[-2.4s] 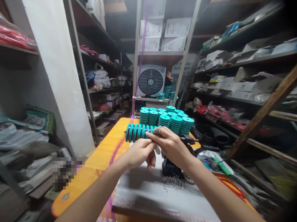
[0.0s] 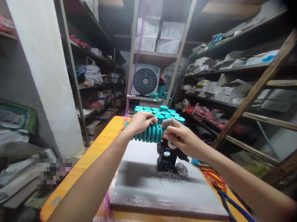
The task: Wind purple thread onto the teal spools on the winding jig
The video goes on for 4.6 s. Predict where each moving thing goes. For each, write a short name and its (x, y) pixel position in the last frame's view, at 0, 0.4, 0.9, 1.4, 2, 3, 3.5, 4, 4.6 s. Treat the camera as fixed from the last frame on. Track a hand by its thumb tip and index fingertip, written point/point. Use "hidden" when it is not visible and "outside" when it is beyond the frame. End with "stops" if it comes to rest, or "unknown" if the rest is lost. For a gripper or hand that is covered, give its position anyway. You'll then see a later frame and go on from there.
left hand: (155, 119)/(157, 123) (155, 119)/(158, 122) (156, 119)/(157, 123) (155, 118)/(156, 122) (157, 119)/(156, 123) (154, 116)/(155, 121) (153, 114)/(153, 117) (153, 113)/(154, 114) (151, 113)/(152, 116)
right hand: (164, 135)/(165, 141) (159, 142)/(156, 145) (172, 133)/(169, 137) (159, 121)/(156, 123) (151, 149)/(148, 148) (152, 132)/(151, 137) (153, 130)/(149, 129) (148, 119)/(144, 120) (150, 127)/(151, 130)

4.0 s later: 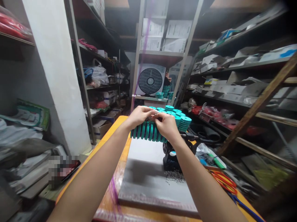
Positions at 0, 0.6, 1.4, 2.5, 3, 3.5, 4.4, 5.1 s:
left hand: (159, 112)/(160, 113) (157, 113)/(159, 116) (155, 96)/(157, 98) (152, 103)/(154, 105) (151, 114)/(152, 115) (148, 114)/(151, 112) (148, 117)/(150, 117) (147, 117)/(149, 118)
right hand: (154, 118)/(151, 119) (157, 125)/(158, 128) (158, 122)/(155, 117) (155, 115)/(154, 110) (149, 112)/(151, 109) (147, 120)/(144, 119) (147, 114)/(143, 114) (149, 124)/(149, 126)

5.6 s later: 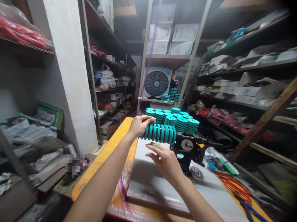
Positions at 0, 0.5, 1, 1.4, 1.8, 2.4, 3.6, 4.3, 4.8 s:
right hand: (150, 152)/(146, 149) (163, 117)/(159, 115) (165, 123)/(160, 120) (163, 128)/(158, 125) (150, 137)/(143, 135) (162, 155)/(154, 155) (153, 116)/(151, 117) (156, 118)/(158, 122) (146, 151)/(142, 151)

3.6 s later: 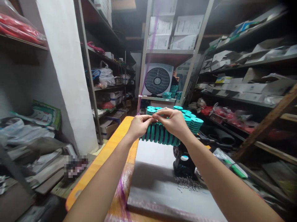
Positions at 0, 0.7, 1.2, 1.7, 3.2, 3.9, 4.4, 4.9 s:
left hand: (157, 118)/(159, 118) (155, 117)/(158, 119) (155, 117)/(157, 119) (155, 117)/(157, 118) (153, 115)/(155, 115) (148, 113)/(150, 111) (148, 115)/(150, 113) (145, 116)/(148, 115)
right hand: (155, 115)/(152, 116) (159, 118)/(161, 122) (148, 155)/(143, 154) (151, 116)/(149, 115) (145, 150)/(140, 153) (146, 116)/(146, 117) (145, 142)/(141, 147) (153, 135)/(148, 129)

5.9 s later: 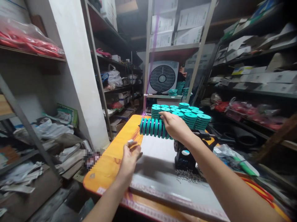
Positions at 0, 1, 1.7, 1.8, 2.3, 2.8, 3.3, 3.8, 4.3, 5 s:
black winding jig crank handle: (213, 145) (213, 145) (213, 145) (213, 145) (213, 145) (213, 145) (213, 145) (213, 145) (212, 143) (219, 151)
right hand: (161, 116)/(159, 115) (165, 116)/(163, 113) (161, 121)/(156, 121) (160, 124)/(155, 123) (159, 116)/(157, 118) (163, 118)/(162, 121) (155, 140)/(151, 143) (210, 173)/(201, 160) (217, 136)/(211, 134) (232, 141)/(224, 141)

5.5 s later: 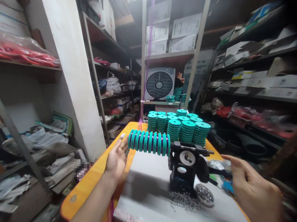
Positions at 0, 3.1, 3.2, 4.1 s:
row of teal spools: (149, 142) (101, 131) (105, 119) (159, 130)

